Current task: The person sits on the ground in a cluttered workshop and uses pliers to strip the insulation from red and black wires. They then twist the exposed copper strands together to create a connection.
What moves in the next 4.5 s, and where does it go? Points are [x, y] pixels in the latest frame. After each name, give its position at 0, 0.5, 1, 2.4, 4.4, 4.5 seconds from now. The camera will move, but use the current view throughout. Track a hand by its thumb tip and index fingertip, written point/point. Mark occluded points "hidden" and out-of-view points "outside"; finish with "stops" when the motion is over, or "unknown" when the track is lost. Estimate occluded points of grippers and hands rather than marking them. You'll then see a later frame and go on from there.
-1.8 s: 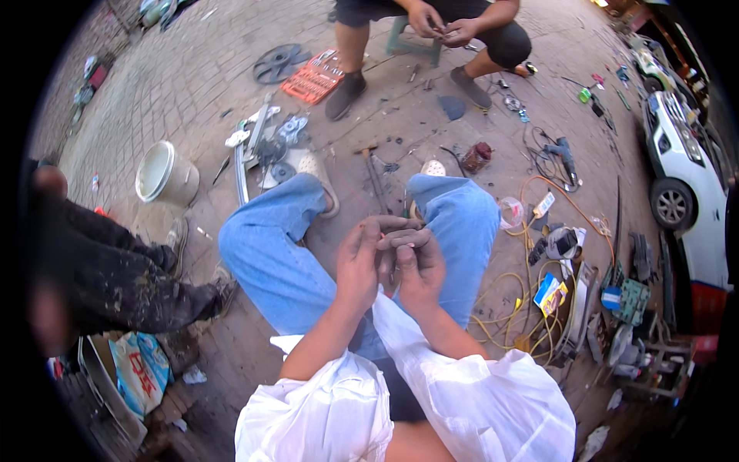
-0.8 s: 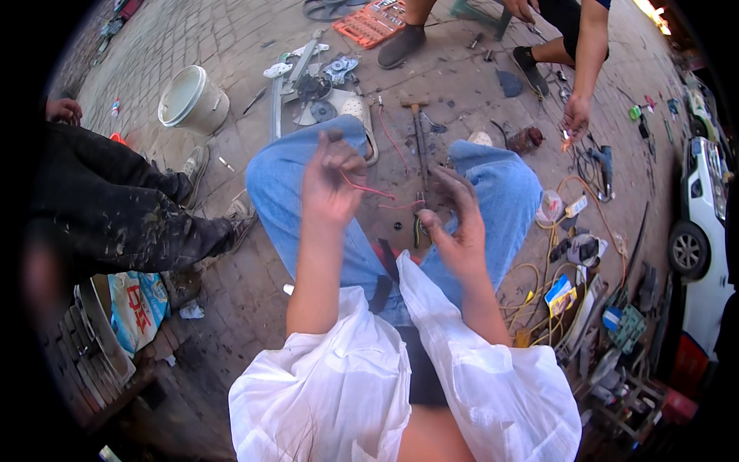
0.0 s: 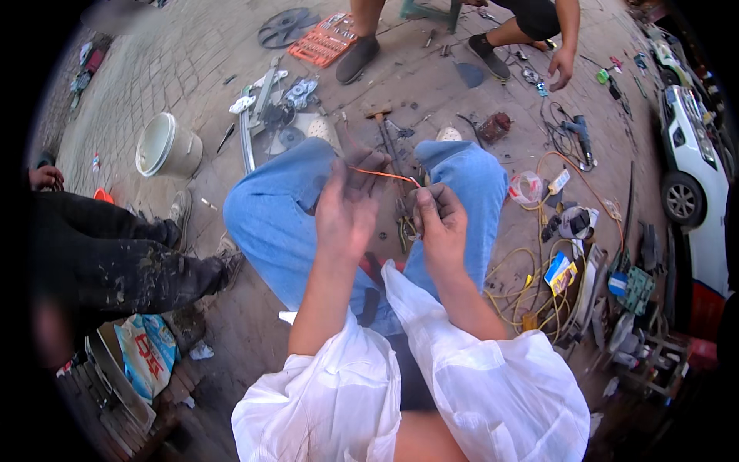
red wire with exposed copper: [388, 174] [471, 117] [477, 118] [472, 118] [440, 69] [440, 71]
left hand: [333, 163]/[362, 152] [430, 113]/[448, 113] [445, 110]/[457, 111] [463, 112]/[463, 127] [429, 80]/[429, 77] [429, 81]/[429, 78]
right hand: [422, 190]/[417, 202] [486, 136]/[481, 140] [488, 143]/[483, 143] [486, 143]/[480, 138] [452, 70]/[444, 77] [451, 72]/[443, 78]

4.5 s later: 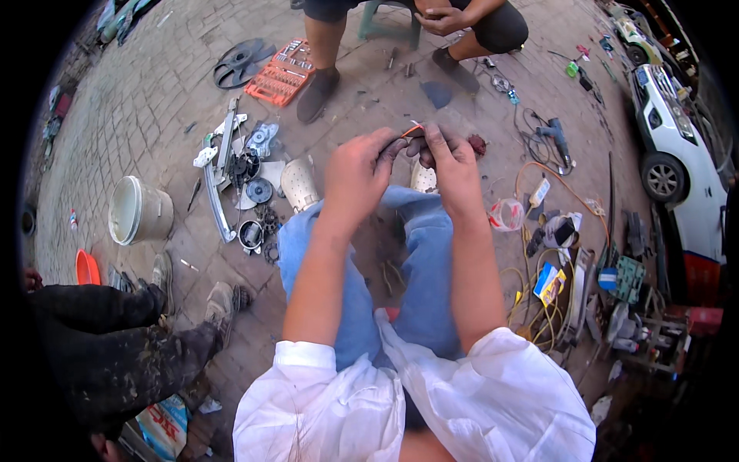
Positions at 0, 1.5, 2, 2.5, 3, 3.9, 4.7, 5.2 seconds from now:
red wire with exposed copper: [410, 129] [387, 140] [386, 145] [374, 169] [365, 157] [364, 164] [350, 127] [411, 128]
left hand: [398, 144]/[398, 139] [369, 161]/[369, 165] [371, 159]/[376, 165] [360, 169]/[361, 165] [344, 153]/[351, 171] [346, 152]/[352, 173] [327, 128]/[344, 146] [404, 155]/[403, 156]
right hand: [423, 129]/[414, 136] [444, 109]/[431, 109] [404, 150]/[396, 151] [392, 184]/[392, 175] [380, 166]/[387, 151] [377, 175]/[381, 163] [486, 107]/[472, 110] [419, 142]/[411, 140]

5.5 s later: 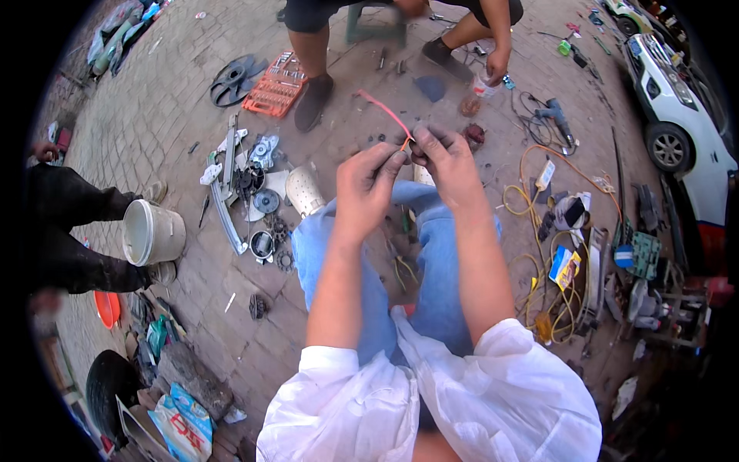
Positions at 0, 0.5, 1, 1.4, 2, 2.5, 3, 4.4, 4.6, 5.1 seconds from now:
red wire with exposed copper: [406, 133] [388, 152] [360, 143] [389, 109] [395, 136] [433, 142] [407, 137] [355, 161] [374, 160] [379, 157]
left hand: [402, 160]/[400, 161] [375, 177]/[374, 182] [329, 172]/[337, 175] [371, 169]/[371, 170] [358, 172]/[372, 175] [403, 191]/[411, 199] [335, 152]/[340, 150] [347, 141]/[351, 134] [375, 141]/[381, 137] [382, 139]/[384, 135]
right hand: [416, 133]/[407, 134] [403, 133]/[396, 130] [376, 127]/[370, 131] [383, 116]/[381, 121] [420, 106]/[413, 108] [453, 112]/[446, 115] [425, 128]/[425, 127] [369, 210]/[358, 207] [383, 206]/[370, 210] [389, 202]/[377, 214]

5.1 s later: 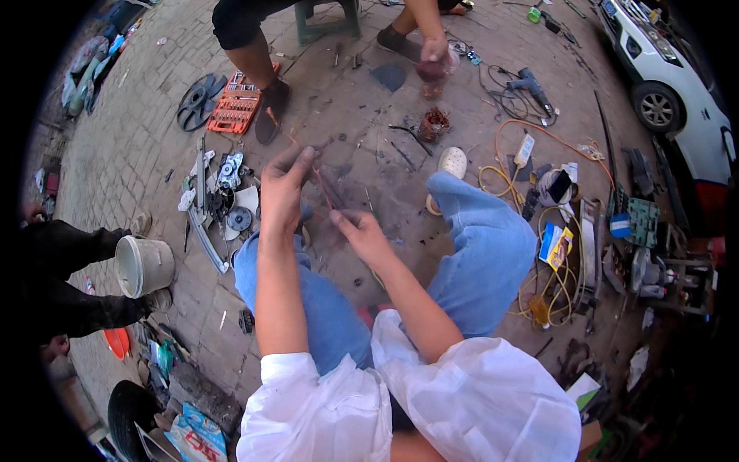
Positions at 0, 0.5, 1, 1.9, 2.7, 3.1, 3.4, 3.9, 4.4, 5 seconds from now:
red wire with exposed copper: [314, 169] [266, 169] [275, 192] [259, 164] [300, 202] [304, 200] [300, 197] [297, 200] stops
left hand: [310, 151]/[315, 145] [260, 157]/[266, 151] [260, 176]/[269, 174] [261, 157]/[265, 158] [296, 195]/[298, 196] [304, 195]/[306, 195] [297, 191]/[300, 191] [289, 191]/[293, 191] [283, 195]/[286, 195] [281, 193]/[284, 194]
right hand: [333, 213]/[325, 225] [383, 163]/[376, 172] [437, 117]/[435, 119] [356, 124]/[356, 120] [341, 199]/[343, 199] [312, 209]/[314, 213] [310, 207]/[312, 211] [312, 215]/[313, 216] [308, 215]/[309, 215] [313, 211]/[315, 211]

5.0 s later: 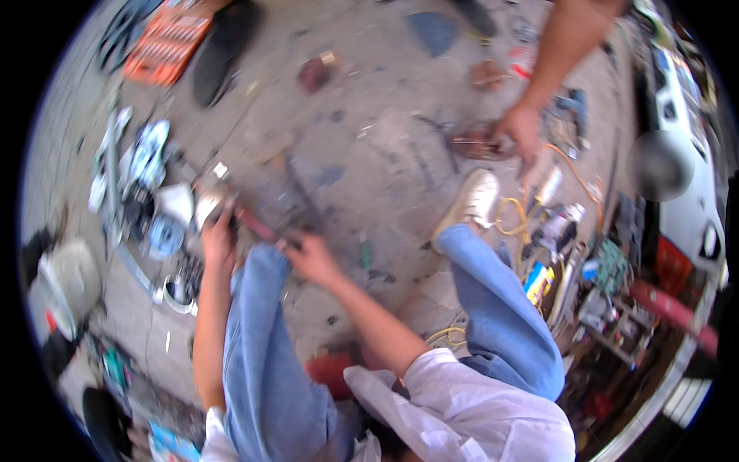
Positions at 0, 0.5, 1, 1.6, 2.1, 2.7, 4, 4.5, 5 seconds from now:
red wire with exposed copper: [245, 217] [241, 206] [284, 151] [285, 141] [281, 135] [279, 141] [288, 149] [280, 136] [282, 134]
small blue-gray cutting blade: [327, 176] [322, 167] [318, 158] [288, 149] [283, 148] [284, 150] [296, 146] [280, 150] [281, 147]
left hand: [228, 200]/[233, 196] [225, 197]/[229, 193] [274, 144]/[273, 142] [279, 134]/[278, 127] [275, 137]/[275, 128] stops
right hand: [281, 243]/[283, 236] [322, 168]/[332, 160] [321, 160]/[327, 148] [287, 148]/[294, 139] [283, 153]/[288, 142] [282, 154]/[288, 142] [292, 150]/[298, 143] [280, 152]/[285, 144] [280, 150]/[283, 144]

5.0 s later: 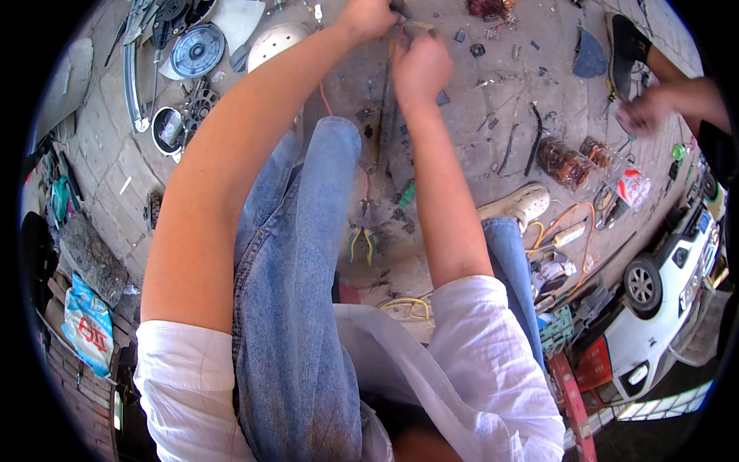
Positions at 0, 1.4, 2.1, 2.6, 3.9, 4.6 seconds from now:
small blue-gray cutting blade: [408, 33] [406, 32] [405, 37] [407, 67] [414, 43] [412, 38]
right hand: [402, 35]/[407, 32] [397, 34]/[405, 39] [394, 47]/[405, 46] [401, 62]/[409, 55] [402, 41]/[411, 36] [402, 39]/[409, 29]

